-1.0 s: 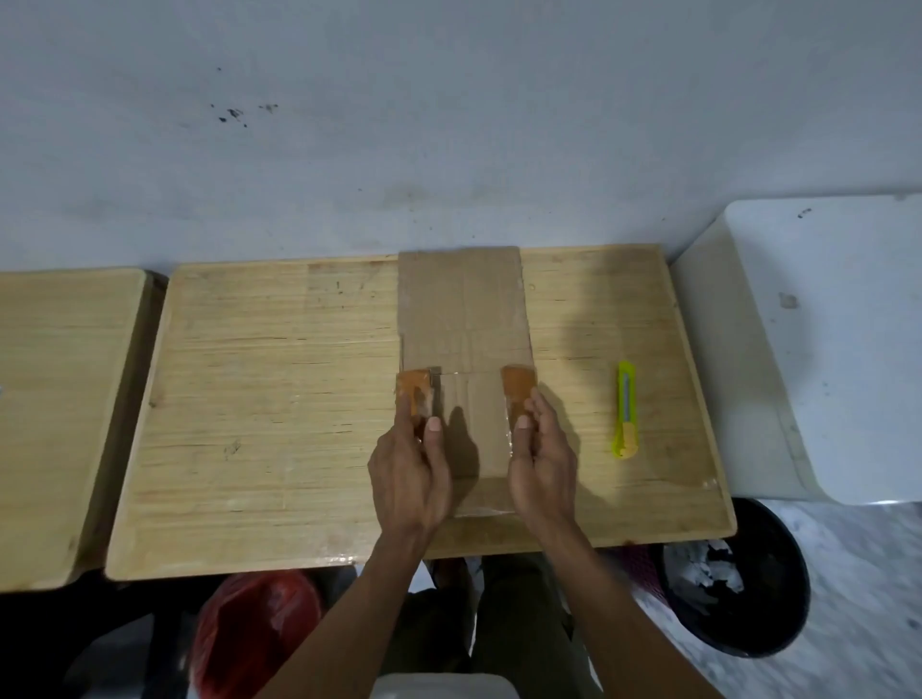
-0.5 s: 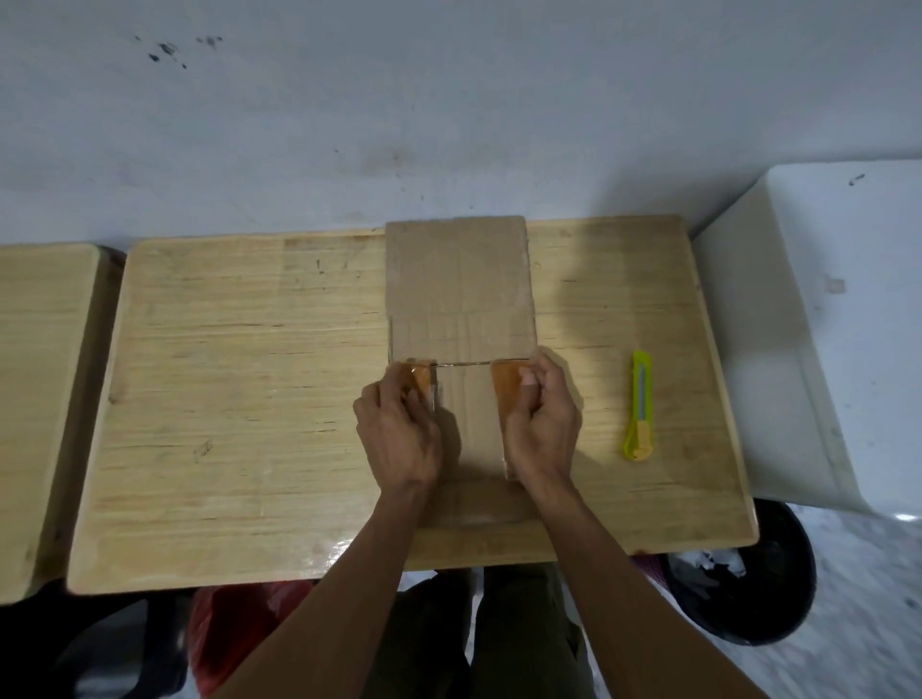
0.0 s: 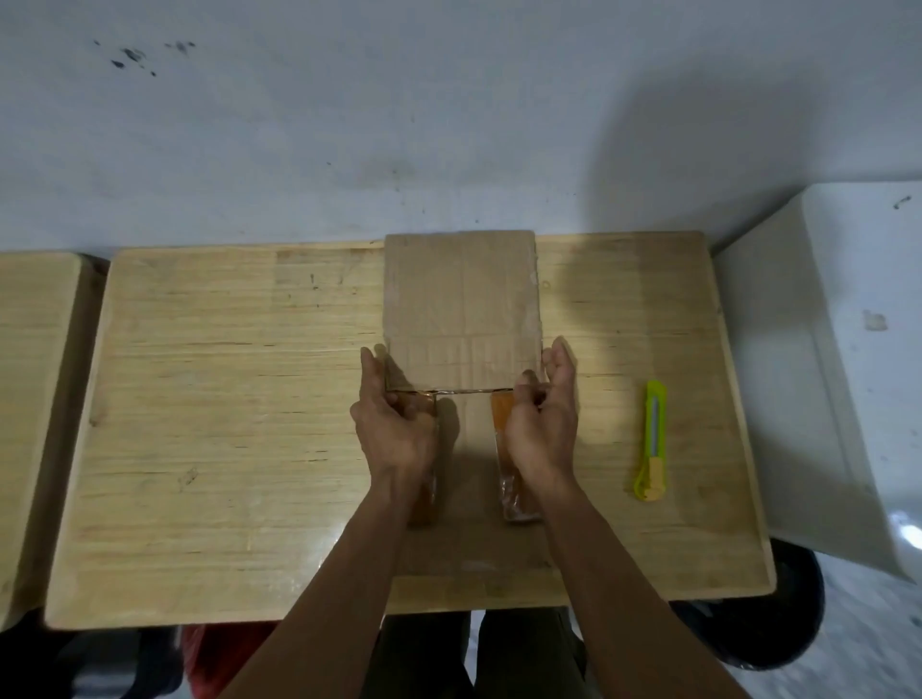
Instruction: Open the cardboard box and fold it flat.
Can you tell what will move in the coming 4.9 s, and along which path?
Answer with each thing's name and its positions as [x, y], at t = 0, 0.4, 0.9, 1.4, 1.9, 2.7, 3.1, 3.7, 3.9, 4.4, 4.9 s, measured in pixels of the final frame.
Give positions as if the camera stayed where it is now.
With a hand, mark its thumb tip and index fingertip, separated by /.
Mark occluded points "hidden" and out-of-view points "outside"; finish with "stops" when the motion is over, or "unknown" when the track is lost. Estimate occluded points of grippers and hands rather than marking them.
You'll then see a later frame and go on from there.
taped brown cardboard box: [464, 396] [466, 395] [471, 473] [466, 483] [477, 500] [481, 514] [474, 471] [472, 453] stops
left hand: [416, 413]/[362, 353] [406, 397]/[358, 353] [346, 358]/[411, 380] [400, 422]/[422, 416] [417, 453]/[421, 419] [452, 465]/[436, 415] [451, 439]/[429, 387] [447, 431]/[418, 380] [449, 431]/[417, 381] [452, 431]/[419, 383] [449, 435]/[413, 388]
right hand: [526, 376]/[562, 335] [516, 366]/[560, 332] [574, 376]/[564, 343] [552, 439]/[529, 387] [548, 457]/[520, 411] [503, 482]/[526, 419] [494, 448]/[525, 394] [491, 431]/[521, 381] [490, 431]/[522, 381] [488, 431]/[521, 380] [493, 436]/[536, 391]

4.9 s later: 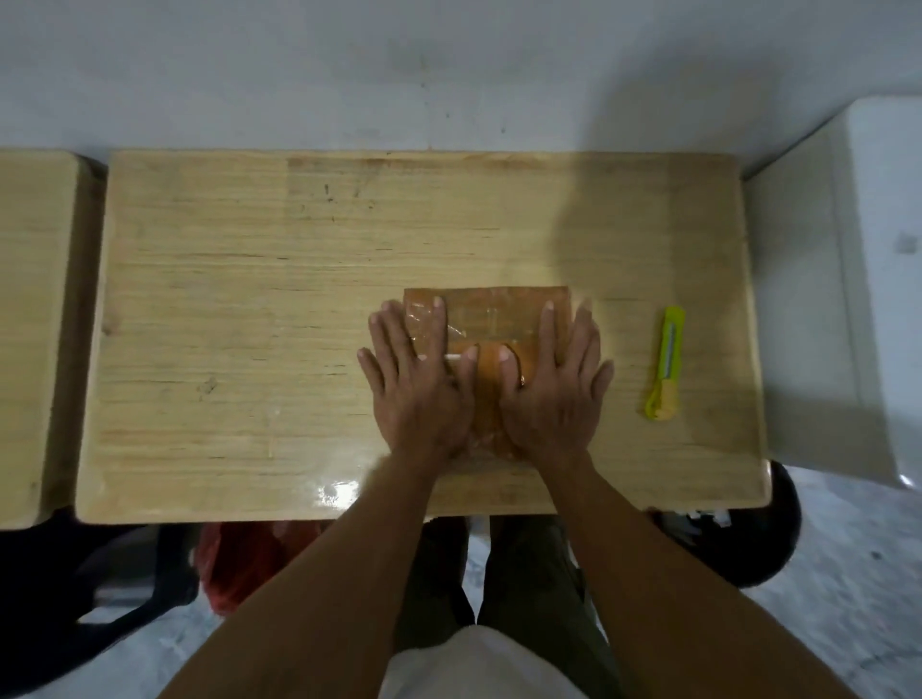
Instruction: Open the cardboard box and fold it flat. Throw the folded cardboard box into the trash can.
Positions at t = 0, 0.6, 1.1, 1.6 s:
taped brown cardboard box: [487, 372] [526, 438] outside outside
left hand: [468, 351]/[433, 304] [505, 368]/[467, 317] outside outside
right hand: [511, 353]/[555, 311] [586, 391]/[648, 346] outside outside

